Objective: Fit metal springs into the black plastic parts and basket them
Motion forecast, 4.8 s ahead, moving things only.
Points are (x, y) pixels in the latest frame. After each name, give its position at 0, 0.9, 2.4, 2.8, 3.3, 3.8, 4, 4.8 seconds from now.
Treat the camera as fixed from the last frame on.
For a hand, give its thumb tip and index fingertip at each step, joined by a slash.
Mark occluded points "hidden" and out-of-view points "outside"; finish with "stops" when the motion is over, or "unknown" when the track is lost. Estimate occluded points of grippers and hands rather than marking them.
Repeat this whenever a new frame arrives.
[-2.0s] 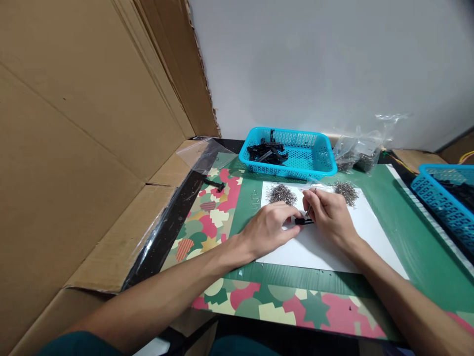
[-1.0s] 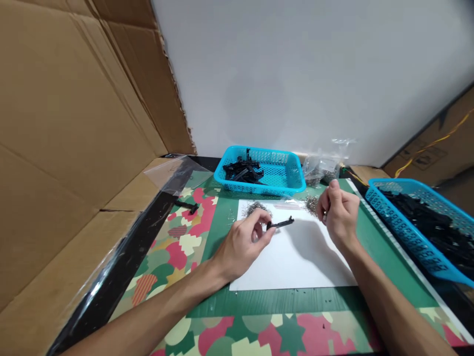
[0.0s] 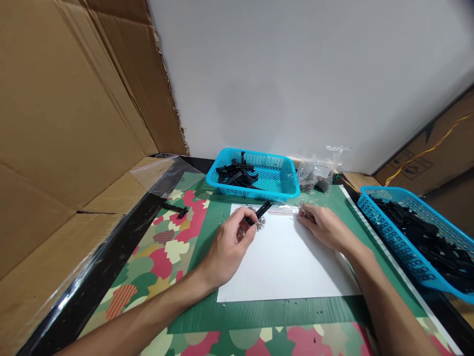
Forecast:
black plastic part: (258, 215) (261, 217) (259, 216) (257, 213) (262, 217) (260, 215) (259, 215) (269, 243)
small metal spring: hidden (301, 217) (265, 232) (265, 234) (268, 237) (266, 231) (265, 232) (279, 232)
left hand: (257, 225)/(257, 225) (256, 230)/(259, 230) (266, 225)/(264, 235) (264, 227)/(264, 235) (266, 230)/(267, 239) (263, 229)/(268, 235) (263, 230)/(267, 234) (275, 253)/(277, 243)
right hand: (301, 216)/(303, 222) (302, 215)/(304, 221) (264, 235)/(269, 235) (267, 237)/(272, 239) (270, 232)/(272, 239) (272, 232)/(267, 232) (272, 236)/(265, 232) (281, 228)/(286, 241)

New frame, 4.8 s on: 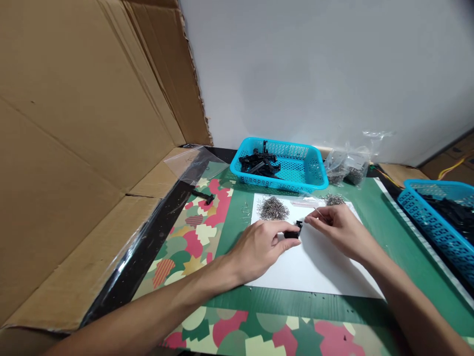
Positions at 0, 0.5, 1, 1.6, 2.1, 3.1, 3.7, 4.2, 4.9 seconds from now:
black plastic part: (293, 231) (296, 234) (297, 236) (295, 235) (297, 235) (298, 234) (299, 233) (290, 213) hidden
left hand: (299, 241)/(301, 231) (301, 245)/(300, 234) (302, 248)/(300, 235) (299, 247)/(299, 237) (297, 247)/(301, 237) (296, 246)/(301, 237) (297, 245)/(301, 236) (288, 218)/(287, 220) (279, 239)/(282, 242)
right hand: (305, 217)/(310, 230) (307, 223)/(311, 236) (307, 224)/(315, 238) (302, 222)/(316, 238) (315, 200)/(308, 210) (314, 199)/(301, 209) (313, 198)/(297, 203) (303, 206)/(296, 211) outside

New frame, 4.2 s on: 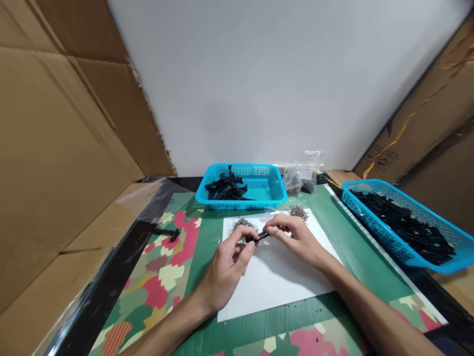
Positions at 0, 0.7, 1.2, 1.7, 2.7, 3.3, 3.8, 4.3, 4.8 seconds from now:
black plastic part: hidden hidden hidden hidden (211, 185) (239, 241) (245, 253) (248, 241) (251, 239)
left hand: (255, 244)/(257, 245) (252, 267)/(256, 269) (259, 259)/(264, 261) (221, 215)/(228, 215) (217, 178)/(215, 178) (245, 231)/(255, 229) (255, 239)/(260, 232) (262, 247)/(262, 235) (263, 247)/(260, 248)
right hand: (268, 229)/(264, 234) (415, 202)/(409, 203) (320, 184)/(314, 188) (270, 266)/(268, 263) (271, 258)/(267, 260) (269, 256)/(267, 257) (273, 255)/(271, 259) (265, 239)/(268, 244) (260, 245)/(263, 248)

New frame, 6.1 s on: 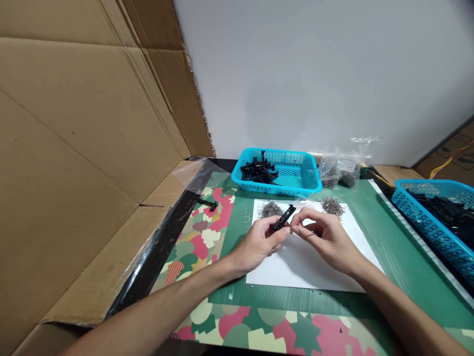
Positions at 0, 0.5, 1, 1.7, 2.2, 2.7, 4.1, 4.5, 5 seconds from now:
black plastic part: (283, 219) (282, 219) (284, 230) (289, 239) (288, 238) (288, 239) (293, 244) stops
small metal spring: (290, 228) (290, 225) (306, 211) (296, 227) (294, 228) (293, 228) hidden hidden hidden
left hand: (293, 228)/(287, 233) (291, 228)/(286, 233) (292, 234)/(281, 240) (293, 245)/(278, 246) (293, 243)/(276, 246) (292, 245)/(276, 245) (295, 253)/(280, 249) stops
right hand: (293, 226)/(292, 232) (292, 224)/(291, 230) (304, 211)/(306, 218) (299, 229)/(299, 232) (295, 228)/(298, 234) (295, 230)/(300, 236) (312, 203)/(304, 228) (317, 201)/(313, 226) (313, 201)/(313, 228)

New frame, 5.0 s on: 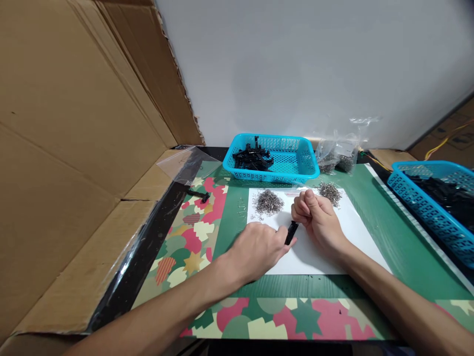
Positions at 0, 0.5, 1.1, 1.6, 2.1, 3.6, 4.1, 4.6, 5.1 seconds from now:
black plastic part: (291, 233) (290, 229) (282, 215) (280, 212) (280, 212) (278, 210) stops
left hand: (290, 243)/(276, 240) (291, 240)/(277, 238) (279, 219)/(278, 225) (278, 216)/(280, 218) (280, 218)/(280, 222) (292, 215)/(286, 218) (289, 212)/(280, 218) (291, 214)/(280, 216) (289, 210)/(280, 216)
right hand: (311, 187)/(310, 215) (316, 185)/(311, 214) (321, 188)/(320, 193) (319, 198)/(318, 201) (322, 190)/(325, 197) (291, 215)/(287, 214) (289, 214)/(289, 219) (286, 215)/(287, 218) (287, 212)/(285, 216)

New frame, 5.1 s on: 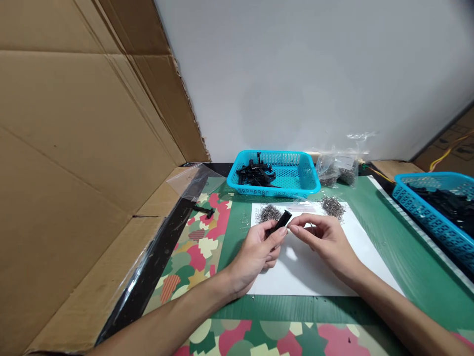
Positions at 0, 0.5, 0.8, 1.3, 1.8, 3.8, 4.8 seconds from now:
black plastic part: (280, 223) (279, 225) (269, 214) (264, 213) (271, 214) (265, 223) (273, 228)
left hand: (291, 227)/(284, 232) (289, 226)/(283, 231) (278, 219)/(277, 232) (270, 215)/(267, 234) (275, 219)/(271, 236) (276, 223)/(274, 231) (271, 223)/(273, 253)
right hand: (290, 229)/(288, 232) (293, 225)/(289, 229) (322, 213)/(319, 216) (292, 222)/(293, 225) (287, 223)/(288, 227) (279, 236)/(276, 239) (289, 232)/(288, 239)

